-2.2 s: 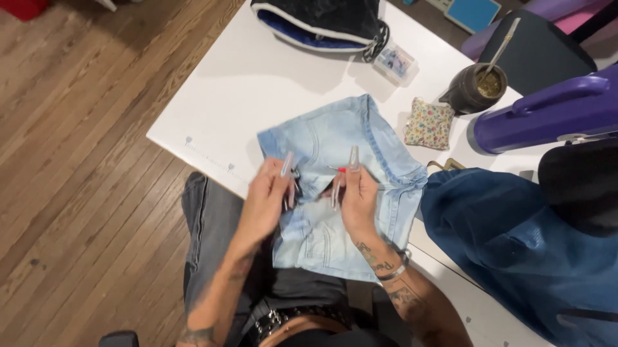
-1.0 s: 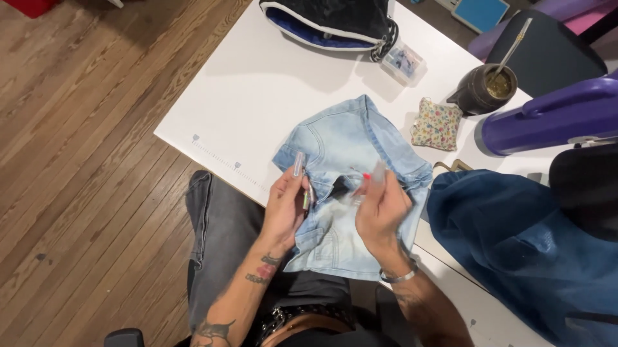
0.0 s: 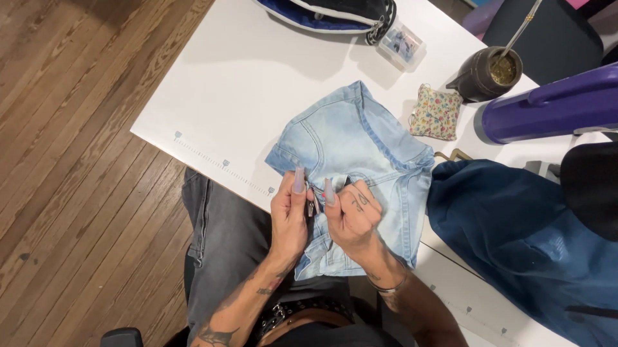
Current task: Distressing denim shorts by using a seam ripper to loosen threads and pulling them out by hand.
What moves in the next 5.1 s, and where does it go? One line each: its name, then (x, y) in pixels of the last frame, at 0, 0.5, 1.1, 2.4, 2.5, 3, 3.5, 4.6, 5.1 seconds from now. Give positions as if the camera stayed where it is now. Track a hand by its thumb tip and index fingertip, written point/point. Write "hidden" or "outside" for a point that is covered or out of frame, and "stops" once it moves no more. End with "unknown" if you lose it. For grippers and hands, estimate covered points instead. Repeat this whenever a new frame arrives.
light blue denim shorts: (348, 177) (348, 177) (350, 178) (346, 181) (344, 184) (346, 184) (337, 189) (336, 186) (333, 159)
red seam ripper: (323, 195) (322, 194) (317, 195) (319, 173) (322, 175) (329, 172) (334, 173) (357, 145) (331, 160)
left hand: (299, 178)/(312, 198) (298, 178)/(311, 199) (301, 184)/(315, 203) (279, 180)/(284, 205) (287, 190)/(288, 207) (293, 181)/(286, 191) (288, 163)/(280, 182) (317, 155)/(302, 165) (289, 140)/(286, 159)
right hand: (331, 189)/(335, 214) (330, 191)/(335, 211) (322, 191)/(329, 205) (325, 168)/(334, 194) (327, 170)/(334, 196) (336, 167)/(333, 194) (339, 168)/(329, 194) (342, 152)/(344, 156) (337, 165)/(339, 180)

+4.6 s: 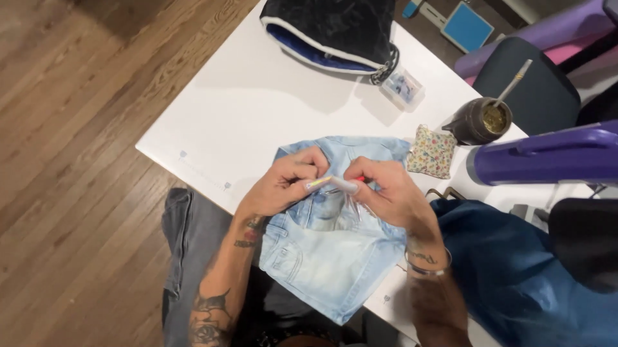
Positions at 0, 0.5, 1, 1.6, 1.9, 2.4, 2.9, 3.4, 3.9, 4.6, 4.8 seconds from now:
light blue denim shorts: (336, 217) (335, 190) (330, 192) (331, 192) (335, 193) (335, 190) (336, 192) (332, 192) (336, 186) (317, 192) (315, 189)
red seam ripper: (359, 178) (333, 190) (328, 165) (321, 167) (320, 167) (319, 166) (319, 167) (323, 165) (324, 191) (318, 223) (312, 234)
left hand: (320, 185)/(303, 193) (294, 169)/(288, 186) (295, 191)/(272, 203) (273, 188)/(268, 195) (290, 198)/(265, 180) (273, 199)/(257, 179) (273, 194)/(248, 171) (280, 171)/(271, 183) (279, 179)/(279, 205) (272, 184)/(279, 200) (269, 209)/(278, 214)
right hand: (345, 184)/(345, 188) (339, 197)/(338, 210) (339, 159)/(329, 185) (332, 161)/(325, 188) (331, 162)/(325, 188) (329, 162)/(326, 187) (330, 163)/(325, 188) (335, 160)/(327, 185) (337, 185)/(342, 210) (324, 230)/(324, 235) (323, 241)/(322, 254)

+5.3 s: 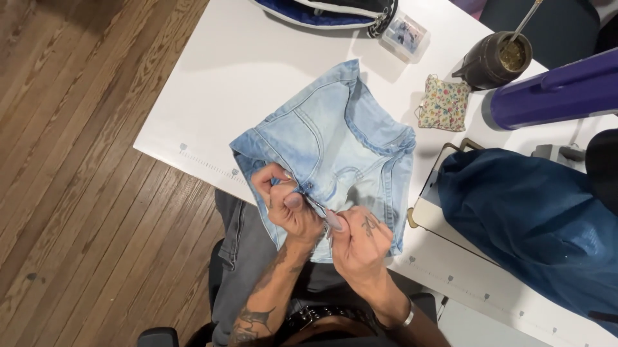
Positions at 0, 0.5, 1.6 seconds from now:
red seam ripper: (326, 220) (329, 205) hidden
left hand: (288, 197)/(302, 195) (286, 199)/(300, 195) (300, 198)/(311, 196)
right hand: (334, 219)/(339, 226) (339, 211)/(332, 229) (331, 198)/(334, 214)

